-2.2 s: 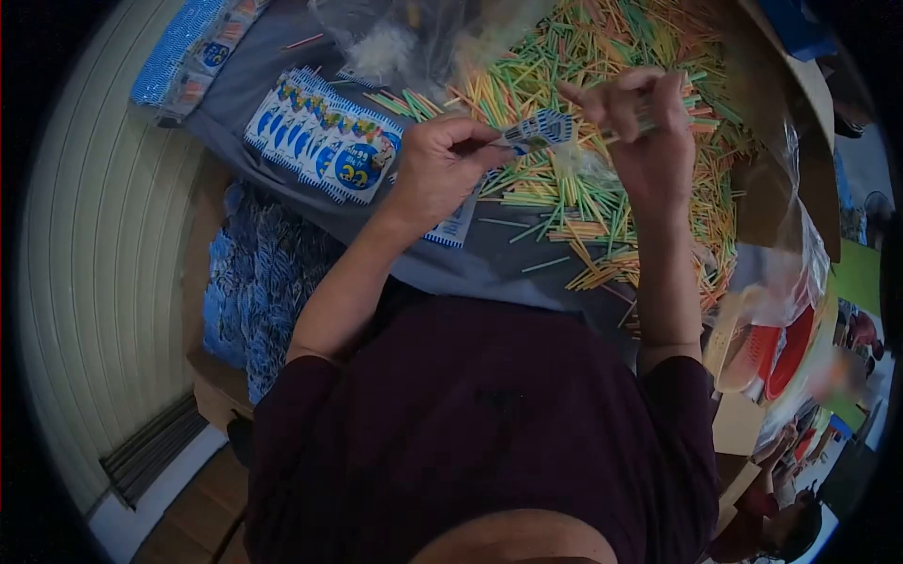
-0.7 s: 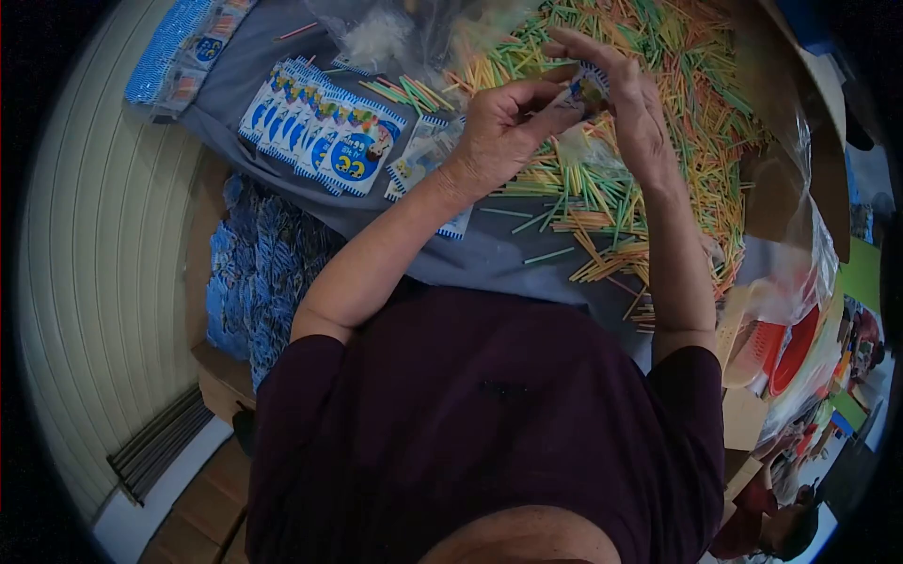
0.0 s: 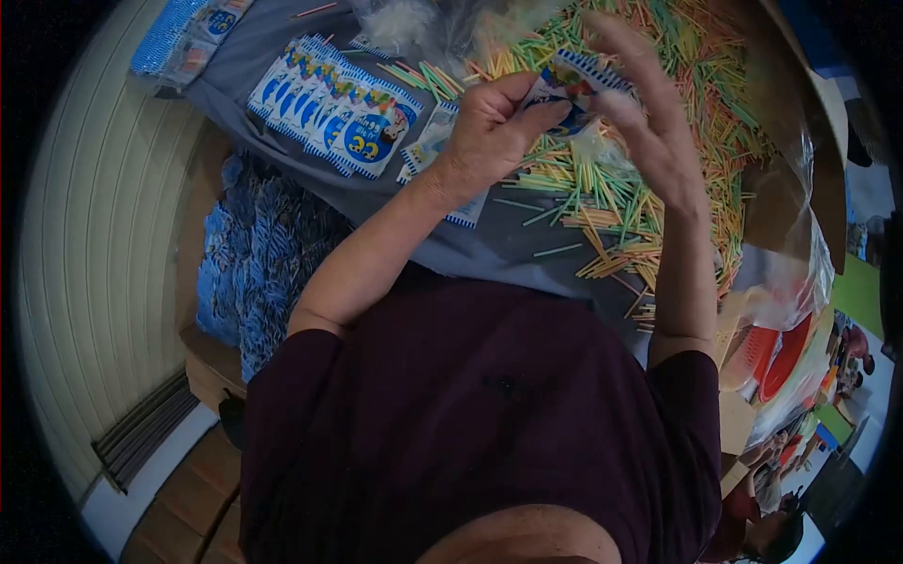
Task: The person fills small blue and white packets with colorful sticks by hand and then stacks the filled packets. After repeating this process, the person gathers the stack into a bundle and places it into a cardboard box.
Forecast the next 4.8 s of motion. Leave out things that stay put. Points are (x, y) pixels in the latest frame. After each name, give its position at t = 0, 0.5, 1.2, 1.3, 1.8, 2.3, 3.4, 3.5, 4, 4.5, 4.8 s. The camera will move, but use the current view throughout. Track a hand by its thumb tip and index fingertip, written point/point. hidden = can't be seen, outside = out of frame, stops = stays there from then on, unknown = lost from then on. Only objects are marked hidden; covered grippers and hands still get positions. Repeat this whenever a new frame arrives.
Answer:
blue and white packet: (567, 93) (379, 132) (378, 143) stops
blue and white packet: (435, 141) (435, 141) (490, 144) (482, 148) (494, 146) (494, 159) (498, 154) (496, 154) (556, 143) (608, 146) (622, 133)
bunch of colorful sticks: hidden hidden hidden hidden hidden (731, 103) (747, 125) (742, 124) (729, 125) (721, 135) (694, 121)
left hand: (562, 112)/(573, 96) (375, 141)/(369, 112) (482, 179)/(480, 162) (475, 174)/(474, 167) (470, 177)/(485, 162) (457, 173)/(469, 166) (468, 178)/(475, 159) (466, 184)/(471, 167) (524, 157)/(521, 145) (587, 157)/(583, 147) (602, 145)/(597, 135)
right hand: (607, 91)/(591, 12) (684, 93)/(690, 74) (662, 118)/(683, 108) (661, 109)/(680, 100) (686, 121)/(697, 98) (702, 104)/(704, 92) (740, 108)/(732, 112) (735, 107)/(731, 116) (755, 96)/(735, 101) (709, 82)/(686, 78) (711, 86)/(646, 72)

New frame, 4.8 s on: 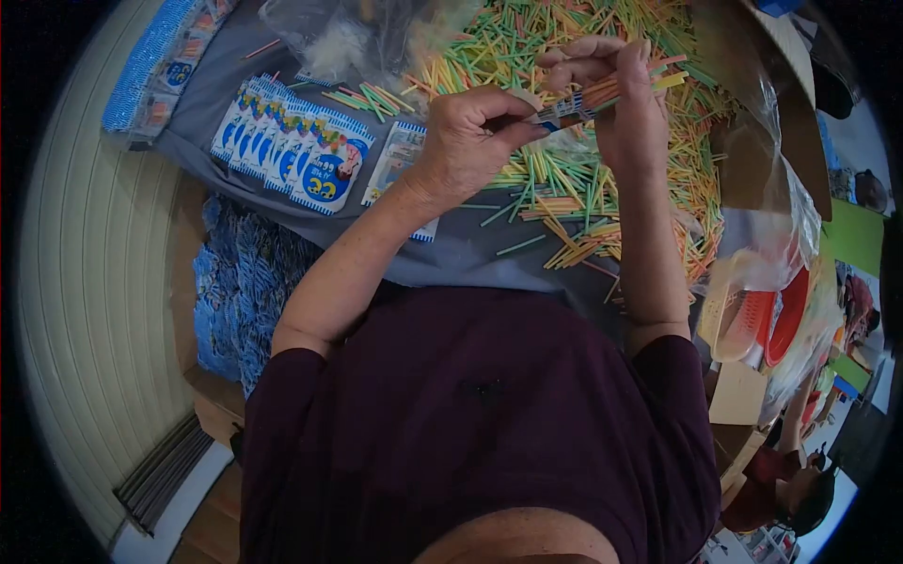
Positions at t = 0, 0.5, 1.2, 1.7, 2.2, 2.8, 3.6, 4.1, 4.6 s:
blue and white packet: (553, 114) (562, 71) (539, 53) (505, 90) (481, 135) (338, 158) (339, 169) stops
blue and white packet: (397, 165) (397, 165) (397, 165) (397, 165) (397, 165) (397, 165) (415, 158) (419, 158) (431, 158)
bunch of colorful sticks: (628, 86) (599, 54) hidden hidden hidden hidden hidden hidden hidden
left hand: (539, 131)/(533, 122) (554, 78)/(558, 66) (514, 40)/(530, 45) (506, 114)/(511, 88) (474, 160)/(474, 145) (337, 161)/(326, 127) (418, 191)/(416, 199) (415, 171)/(400, 186) (406, 165)/(388, 186)
right hand: (638, 44)/(569, 47) (594, 13)/(531, 3) (536, 63)/outside (542, 87)/(537, 56) (487, 157)/(487, 127) (659, 111)/(665, 91) (641, 118)/(673, 113) (644, 126)/(661, 113) (651, 96)/(664, 71)

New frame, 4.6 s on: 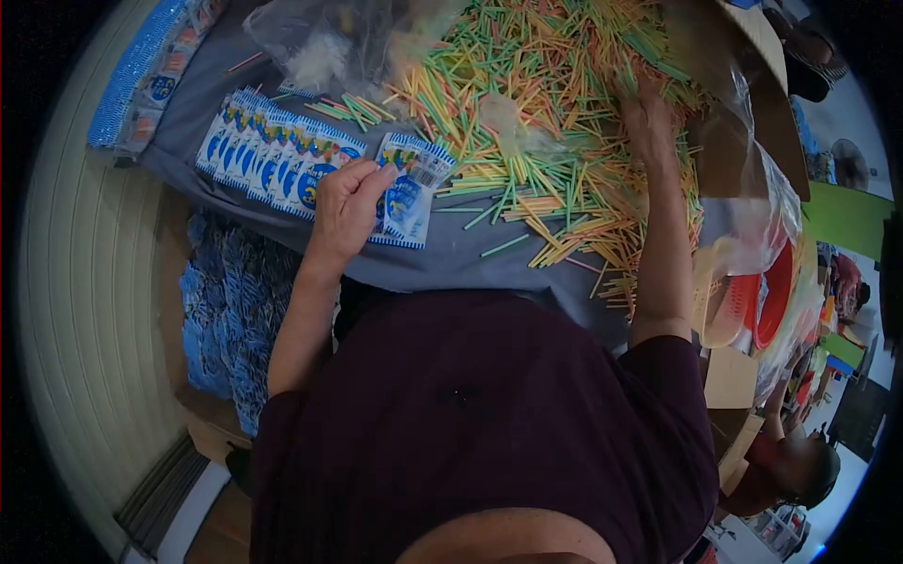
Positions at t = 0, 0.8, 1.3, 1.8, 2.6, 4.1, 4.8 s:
blue and white packet: (413, 165) (409, 167) (471, 135) (487, 111) (448, 140) (491, 108) (486, 101)
bunch of colorful sticks: hidden (628, 65) (620, 72) (575, 92) (507, 114) (542, 86) (504, 95)
left hand: (390, 171)/(373, 193) (397, 201)/(397, 195) (451, 148)/(444, 141) (486, 131)/(479, 119) (472, 120)/(480, 107) (480, 126)/(478, 113) (464, 117)/(461, 104)
right hand: (625, 94)/(637, 69) (601, 67)/(588, 64) (631, 36)/(586, 42) (582, 64)/(498, 60) (486, 106)/(490, 77) (502, 65)/(459, 57) (512, 29)/(492, 13)

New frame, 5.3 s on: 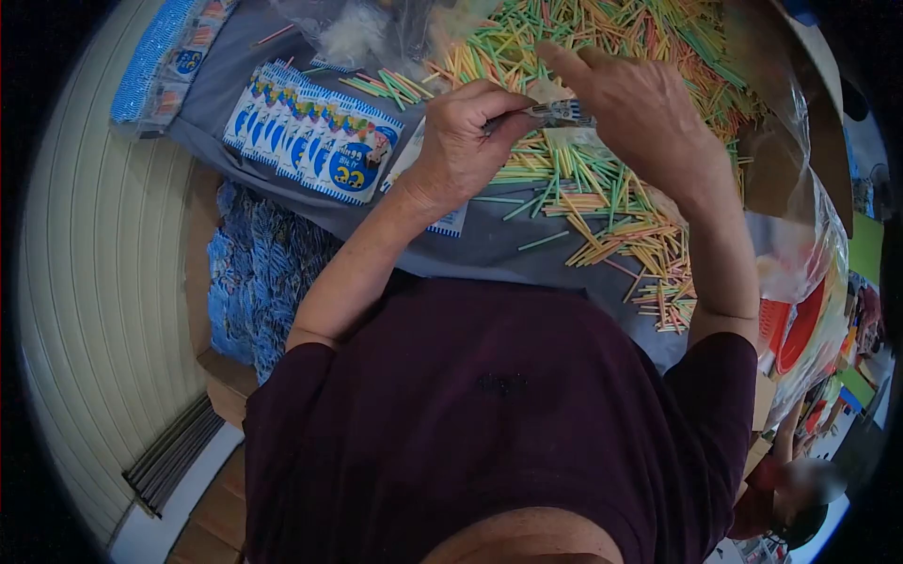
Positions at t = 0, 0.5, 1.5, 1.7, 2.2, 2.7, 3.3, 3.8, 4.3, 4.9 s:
blue and white packet: (543, 114) (560, 108) (531, 170) (523, 147) (454, 159) (351, 148) stops
blue and white packet: hidden hidden hidden hidden hidden (432, 167) (441, 150) (443, 150) (446, 153) (457, 168)
bunch of colorful sticks: hidden hidden hidden hidden hidden hidden hidden (649, 63) (682, 52) (705, 72)
left hand: (529, 122)/(529, 106) (531, 118)/(536, 103) (506, 163)/(516, 152) (494, 158)/(499, 135) (464, 180)/(450, 165) (355, 148)/(341, 122) (450, 180)/(448, 171) (441, 170)/(443, 162) (429, 181)/(429, 165) (436, 172)/(431, 167)
right hand: (617, 90)/(548, 40) (535, 126)/(476, 35) (685, 91)/(679, 76) (677, 98)/(695, 63) (479, 185)/(469, 155) (653, 186)/(642, 128) (673, 78)/(646, 49) (660, 70)/(648, 45) (646, 45)/(650, 42) (683, 54)/(660, 32)

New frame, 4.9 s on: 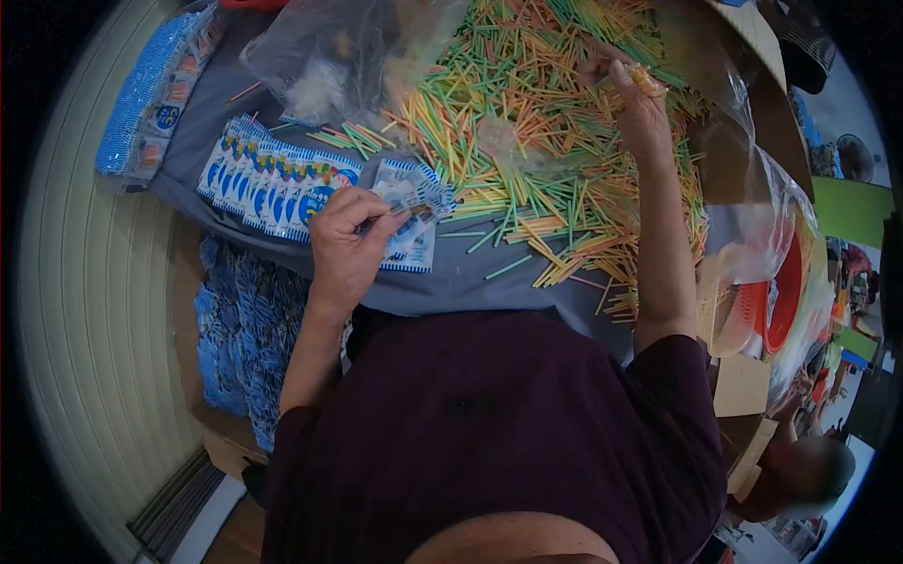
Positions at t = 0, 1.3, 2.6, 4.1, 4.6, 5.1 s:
blue and white packet: (419, 209) (492, 127) (319, 218) stops
blue and white packet: (401, 186) (401, 186) (400, 184) (400, 195) (461, 147) (522, 119)
bunch of colorful sticks: (639, 80) (532, 103) hidden hidden hidden hidden
bunch of colorful sticks: hidden hidden hidden (592, 72) (629, 75) (606, 97)
left hand: (400, 215)/(395, 210) (491, 140)/(487, 127) (413, 221)/(401, 203) (395, 224)/(395, 214) (453, 173)/(429, 169) (520, 150)/(499, 140)
right hand: (615, 67)/(593, 50) (500, 79)/(447, 64) (571, 5)/(581, 4) (559, 56)/(539, 54) (640, 42)/(572, 43) (625, 65)/(503, 68)

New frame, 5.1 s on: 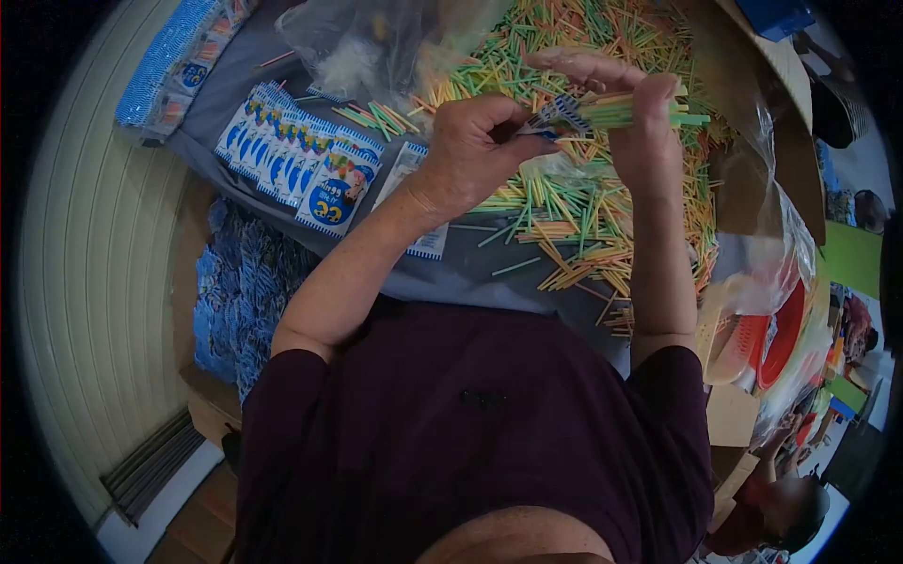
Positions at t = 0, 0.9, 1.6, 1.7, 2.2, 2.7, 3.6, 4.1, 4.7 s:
blue and white packet: (550, 121) (514, 121) (342, 183) (340, 180) (335, 190) stops
blue and white packet: (402, 176) (402, 176) (402, 176) (402, 176) (416, 173) (423, 176) (494, 125) (526, 113) (520, 118)
bunch of colorful sticks: (638, 110) (525, 112) hidden hidden hidden hidden hidden hidden hidden
bunch of colorful sticks: hidden hidden hidden hidden hidden (645, 41) (626, 78) (586, 96) (594, 111)
left hand: (545, 151)/(525, 139) (517, 136)/(521, 122) (335, 179)/(327, 150) (347, 182)/(338, 156) (425, 212)/(423, 210) (426, 202)/(428, 195) (488, 145)/(482, 135) (523, 133)/(519, 126) (520, 135)/(516, 131)
right hand: (661, 81)/(540, 68) (541, 105)/(518, 96) (592, 77)/(597, 73) (595, 64)/(605, 61) (568, 56)/(582, 39) (624, 34)/(610, 37) (648, 57)/(575, 51) (590, 67)/(514, 67) (627, 95)/(529, 71)

